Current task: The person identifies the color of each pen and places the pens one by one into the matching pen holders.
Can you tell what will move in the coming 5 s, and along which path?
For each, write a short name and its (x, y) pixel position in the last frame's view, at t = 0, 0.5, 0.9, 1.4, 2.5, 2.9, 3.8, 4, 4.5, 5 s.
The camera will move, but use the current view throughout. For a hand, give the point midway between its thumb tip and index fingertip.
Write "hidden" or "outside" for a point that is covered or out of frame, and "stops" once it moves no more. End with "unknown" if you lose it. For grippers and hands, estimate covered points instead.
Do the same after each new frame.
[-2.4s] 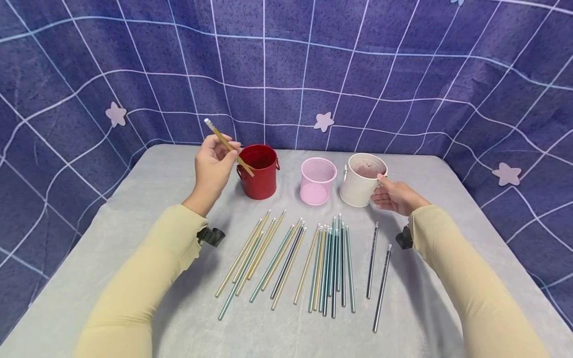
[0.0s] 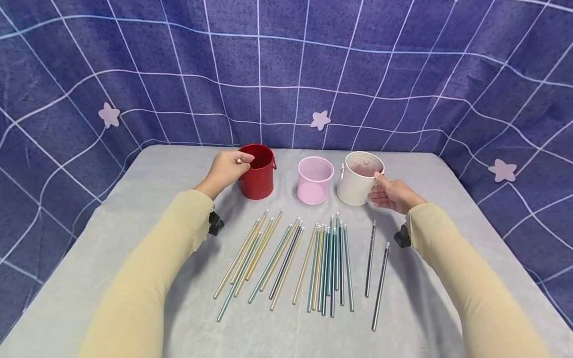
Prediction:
gold pencil with white eraser: (236, 260) (236, 260) (236, 260) (236, 259) (236, 240) (231, 222) (213, 158) (201, 140) (198, 125) (228, 126)
left hand: (244, 162) (236, 186) (243, 233) (237, 242) (235, 224) (228, 205) (204, 150) (192, 137) (190, 123) (219, 123)

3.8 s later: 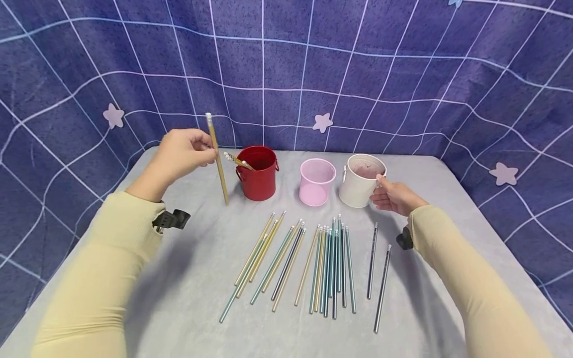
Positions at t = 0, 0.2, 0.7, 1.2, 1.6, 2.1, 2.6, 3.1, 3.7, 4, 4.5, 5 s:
gold pencil with white eraser: (218, 159) (206, 141) (204, 127) (233, 127) (239, 125) (245, 139) (239, 129) (244, 147) (245, 157) (247, 159) stops
left hand: (209, 151) (197, 138) (196, 124) (224, 124) (230, 121) (238, 134) (231, 127) (235, 145) (237, 157) (240, 161) (242, 165) (242, 166)

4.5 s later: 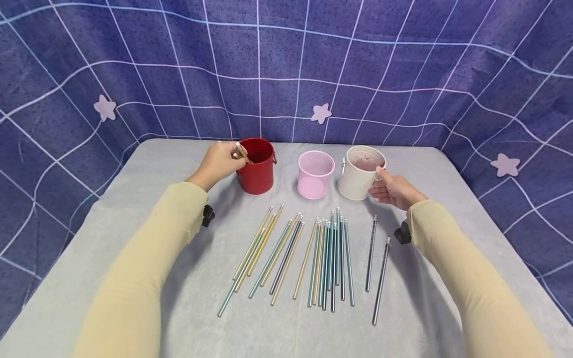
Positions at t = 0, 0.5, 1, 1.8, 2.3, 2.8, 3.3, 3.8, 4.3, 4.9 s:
left hand: (238, 159) (238, 160) (240, 160) (235, 157) (230, 148) (238, 178) (238, 220) (248, 214) (247, 226) (251, 235)

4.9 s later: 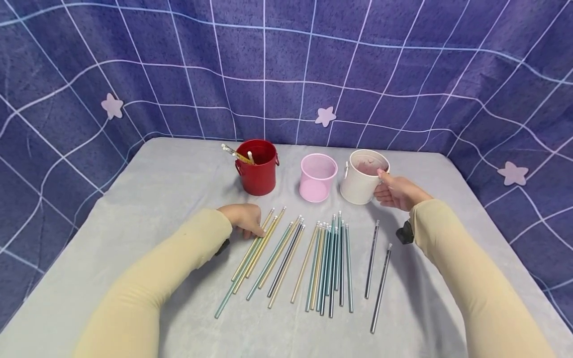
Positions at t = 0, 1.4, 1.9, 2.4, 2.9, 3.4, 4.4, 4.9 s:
gold pencil with white eraser: (252, 246) (263, 219) (269, 200) (248, 151) (224, 122) (235, 132) (243, 140) (244, 149)
left hand: (252, 237) (255, 222) (262, 203) (243, 154) (226, 127) (233, 134) (237, 138) (239, 148)

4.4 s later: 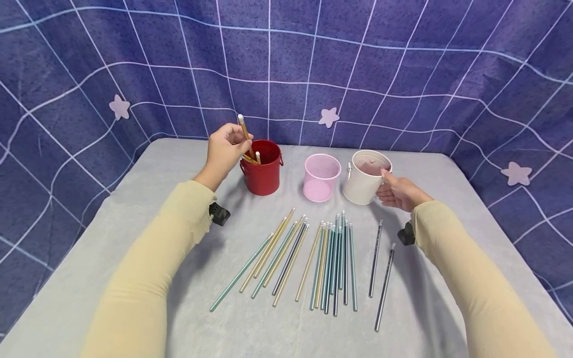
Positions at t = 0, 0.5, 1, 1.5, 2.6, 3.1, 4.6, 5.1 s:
gold pencil with white eraser: (248, 140) (249, 148) (243, 153) stops
gold pencil with white eraser: (263, 255) (263, 255) (263, 255) (263, 255) (263, 255) (263, 255) (264, 253) (260, 237)
left hand: (243, 138) (244, 148) (243, 155) (245, 157) (232, 169) (258, 202) (270, 227) (268, 212)

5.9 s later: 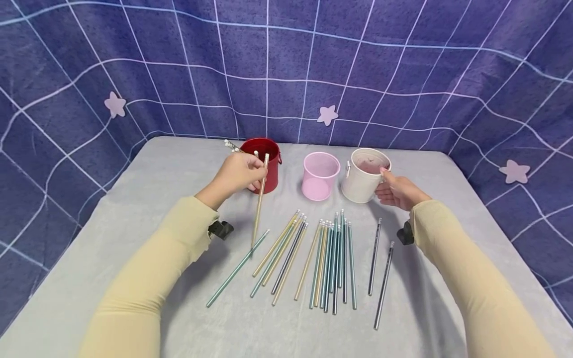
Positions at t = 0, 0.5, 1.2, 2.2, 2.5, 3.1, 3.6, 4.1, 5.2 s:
gold pencil with white eraser: (260, 204) (255, 155) (225, 128) (243, 148) stops
left hand: (260, 173) (235, 136) (198, 116) (230, 139) (234, 144) (237, 153) (238, 154) (219, 140) (248, 245)

